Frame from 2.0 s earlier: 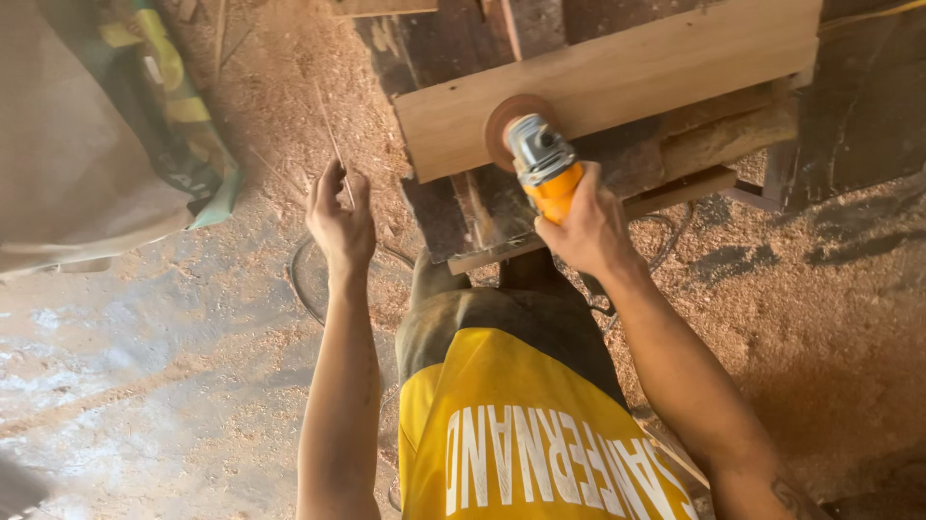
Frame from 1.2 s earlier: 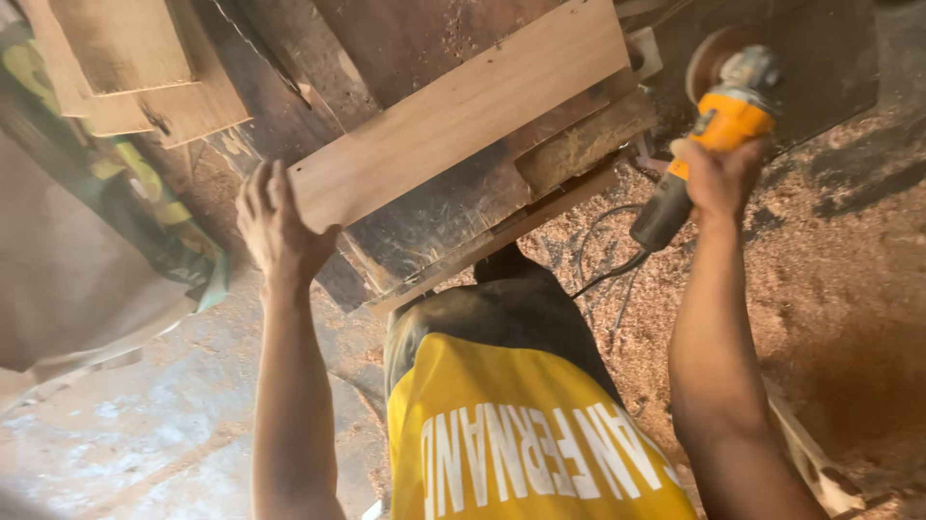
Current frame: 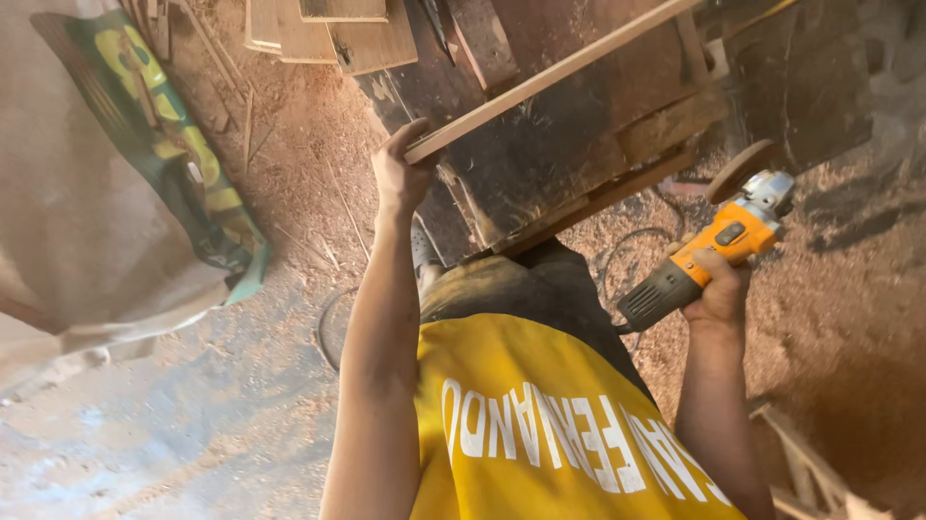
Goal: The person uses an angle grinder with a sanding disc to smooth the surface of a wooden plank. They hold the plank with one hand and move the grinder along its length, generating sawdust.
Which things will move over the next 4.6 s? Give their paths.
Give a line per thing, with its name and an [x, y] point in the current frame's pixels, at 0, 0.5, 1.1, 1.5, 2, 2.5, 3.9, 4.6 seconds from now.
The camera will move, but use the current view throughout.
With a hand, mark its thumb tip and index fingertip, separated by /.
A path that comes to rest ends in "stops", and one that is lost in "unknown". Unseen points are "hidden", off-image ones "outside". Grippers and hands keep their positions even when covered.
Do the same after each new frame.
orange angle grinder: [719, 243] [725, 183] [528, 192] [487, 205] [556, 191] [713, 107] [524, 197] [639, 140]
long light wooden plank: [556, 74] [538, 80] [586, 64] [590, 60] [592, 66] [581, 83] [611, 60] [590, 78]
left hand: [440, 145]/[429, 123] [399, 174]/[384, 166] [441, 166]/[429, 152] [439, 165]/[431, 153] [427, 167]/[429, 151] [429, 160]/[437, 153] [449, 170]/[449, 148] [437, 178]/[437, 156]
right hand: [699, 252]/[712, 224] [698, 207]/[714, 160] [515, 236]/[533, 173] [481, 242]/[492, 183] [545, 225]/[568, 164] [685, 136]/[722, 80] [519, 235]/[529, 174] [619, 181]/[648, 115]

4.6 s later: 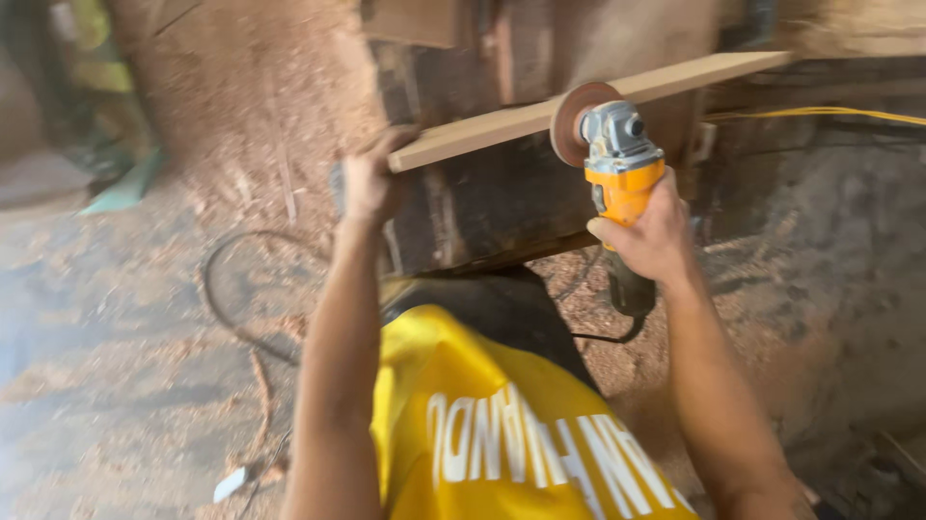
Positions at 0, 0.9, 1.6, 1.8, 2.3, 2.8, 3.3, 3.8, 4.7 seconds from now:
orange angle grinder: [624, 189] [753, 231] [695, 297] [694, 291] [689, 281] [654, 265] [501, 222] [481, 223] [701, 182]
long light wooden plank: [586, 104] [566, 103] [548, 172] [551, 165] [586, 107] [581, 123] [560, 127] [562, 125] [570, 122]
left hand: [406, 153]/[415, 131] [414, 203]/[412, 174] [374, 223]/[398, 173] [378, 205]/[380, 165] [392, 154]/[385, 158] [407, 152]/[393, 142] [401, 156]/[395, 142] [399, 161]/[396, 142] [396, 152]/[394, 147]
right hand: [594, 222]/[638, 168] [733, 230]/[752, 213] [682, 291]/[700, 279] [676, 290]/[698, 275] [668, 281]/[695, 258] [620, 277]/[647, 235] [480, 264]/[508, 205] [468, 262]/[497, 205] [672, 200]/[714, 164]

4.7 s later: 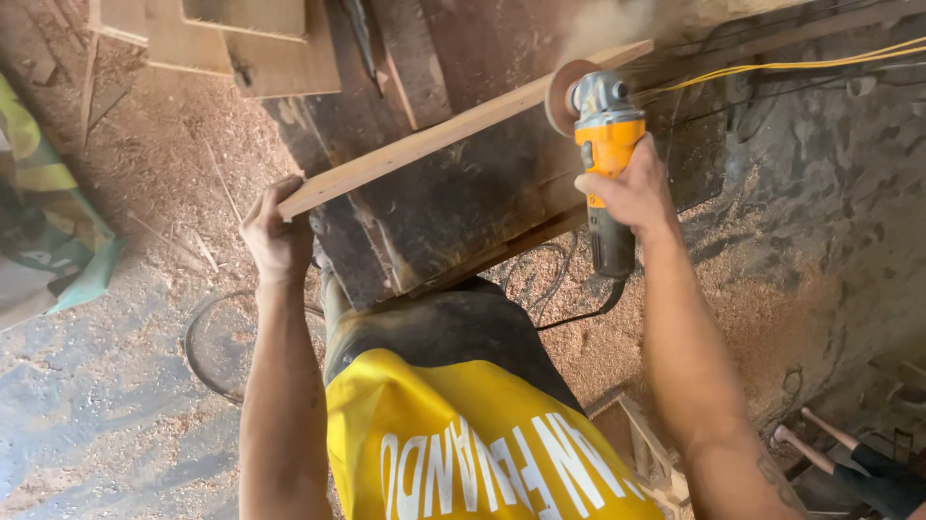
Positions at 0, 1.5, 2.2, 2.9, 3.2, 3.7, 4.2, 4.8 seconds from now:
orange angle grinder: [608, 156] [383, 250] [593, 190] [714, 174] [663, 260] [652, 271] [585, 269] [525, 254]
long light wooden plank: [466, 124] [471, 125] [480, 134] [491, 128] [487, 108] [475, 114] [507, 129] [491, 111]
left hand: [300, 188]/[298, 183] [314, 198]/[305, 181] [305, 196]/[306, 187] [325, 200]/[309, 190] [328, 183]/[313, 169] [335, 198]/[316, 172] [343, 183]/[340, 172] [335, 171]/[322, 166]
right hand: [583, 179]/[617, 136] [387, 291]/[396, 226] [568, 223]/[604, 167] [690, 179]/[714, 156] [652, 261]/[654, 245] [637, 280]/[643, 251] [554, 294]/[578, 243] [492, 289]/[504, 254]

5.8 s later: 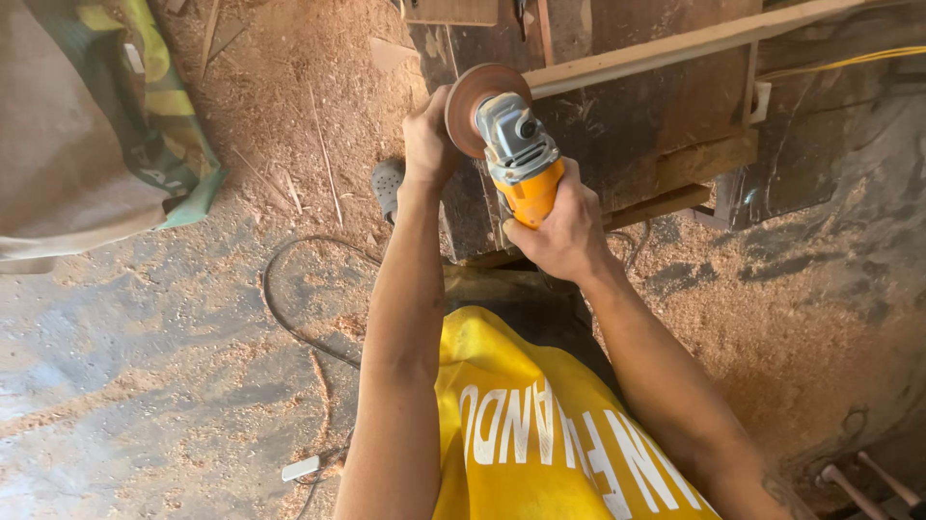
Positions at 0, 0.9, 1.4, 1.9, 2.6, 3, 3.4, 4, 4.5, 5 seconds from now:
orange angle grinder: [530, 183] [555, 174] [727, 146] [862, 109] [727, 191] [570, 202] [550, 208] [761, 169] [895, 152] [767, 272]
long light wooden plank: [658, 53] [668, 51] [659, 62] [651, 74] [663, 80] [627, 77] [615, 74] [618, 90] [635, 102] [622, 111]
left hand: [477, 111]/[469, 94] [470, 100]/[470, 95] [473, 103]/[472, 90] [474, 112]/[467, 103] [461, 118]/[470, 106] [461, 119]/[465, 95] [456, 120]/[459, 98] [434, 116]/[447, 107] [457, 124]/[458, 115] [485, 196]/[484, 177]
right hand: [511, 216]/[544, 167] [533, 205]/[565, 159] [688, 170]/[732, 128] [831, 113]/[871, 100] [690, 229]/[709, 167] [553, 248]/[581, 179] [538, 251]/[568, 188] [724, 200]/[758, 149] [858, 157]/[885, 136] [751, 264]/[763, 257]

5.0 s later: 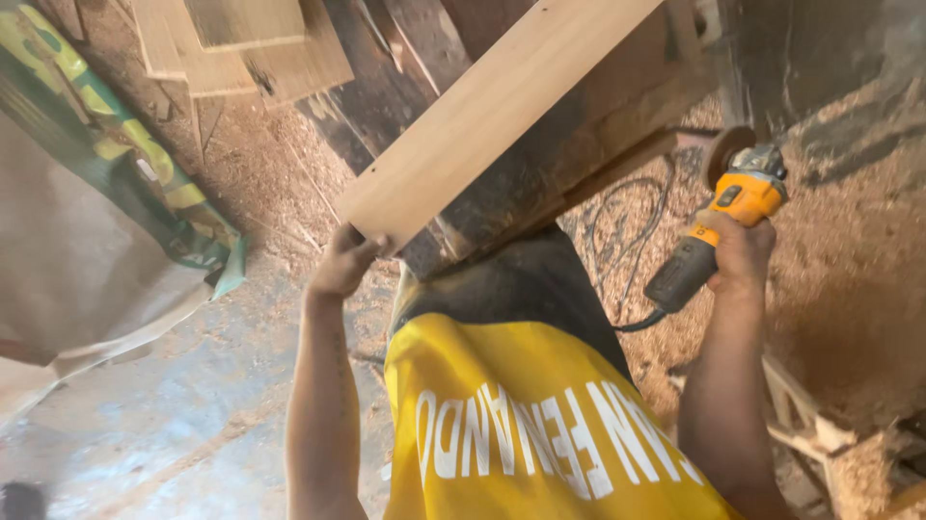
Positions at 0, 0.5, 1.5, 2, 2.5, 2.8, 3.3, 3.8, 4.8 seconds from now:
orange angle grinder: [731, 214] [715, 234] [698, 184] [555, 207] [453, 229] [429, 248] [454, 236] [608, 146] [676, 139]
long light wooden plank: [499, 104] [463, 110] [475, 72] [488, 89] [438, 100] [432, 97] [443, 92] [461, 100] [487, 49]
left hand: [388, 237]/[391, 215] [327, 195]/[336, 196] [350, 200]/[331, 190] [342, 177]/[344, 163] [338, 183]/[334, 161] [344, 180]/[331, 158] [337, 181]/[331, 162] [321, 179]/[333, 163] [372, 146]/[361, 139]
right hand: [706, 211]/[725, 197] [694, 237]/[714, 217] [669, 195]/[703, 142] [532, 238]/[544, 177] [444, 277]/[459, 207] [425, 292]/[438, 227] [447, 279]/[469, 216] [584, 187]/[611, 126] [635, 168]/[661, 131]

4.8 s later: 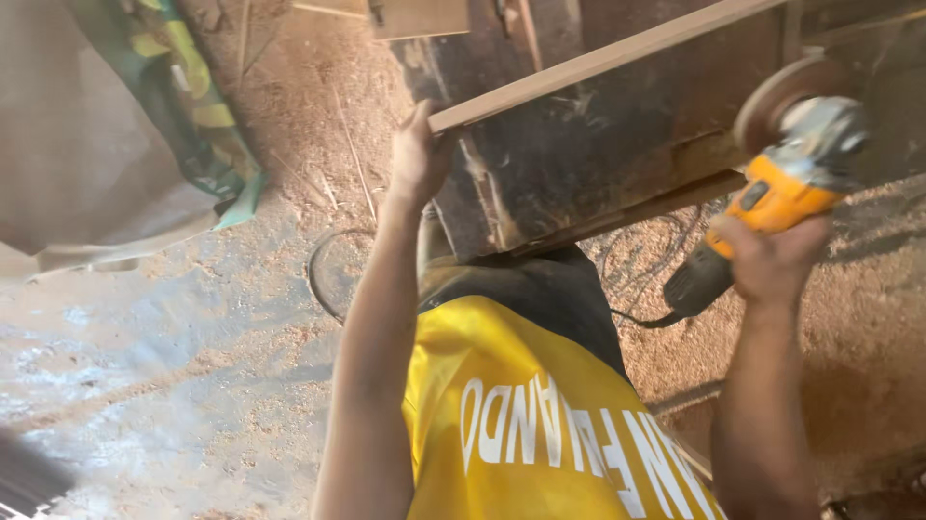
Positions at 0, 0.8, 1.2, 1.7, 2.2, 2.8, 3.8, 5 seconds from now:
orange angle grinder: [771, 199] [500, 187] [565, 177] [853, 99] [895, 143] [752, 301] [784, 276] [613, 275]
long light wooden plank: [608, 59] [619, 46] [649, 36] [628, 63] [633, 67] [646, 76] [669, 122] [134, 221]
left hand: [460, 122]/[452, 112] [450, 118]/[445, 100] [445, 120]/[438, 124] [442, 137]/[431, 125] [436, 144]/[427, 137] [497, 133]/[436, 81] [502, 186]/[493, 181] [228, 350]/[253, 336]
right hand: [720, 215]/[756, 187] [480, 216]/[511, 166] [539, 209]/[577, 157] [800, 123]/[867, 60] [853, 146]/[876, 123] [731, 300]/[752, 281] [763, 282]/[785, 256] [588, 296]/[604, 245]

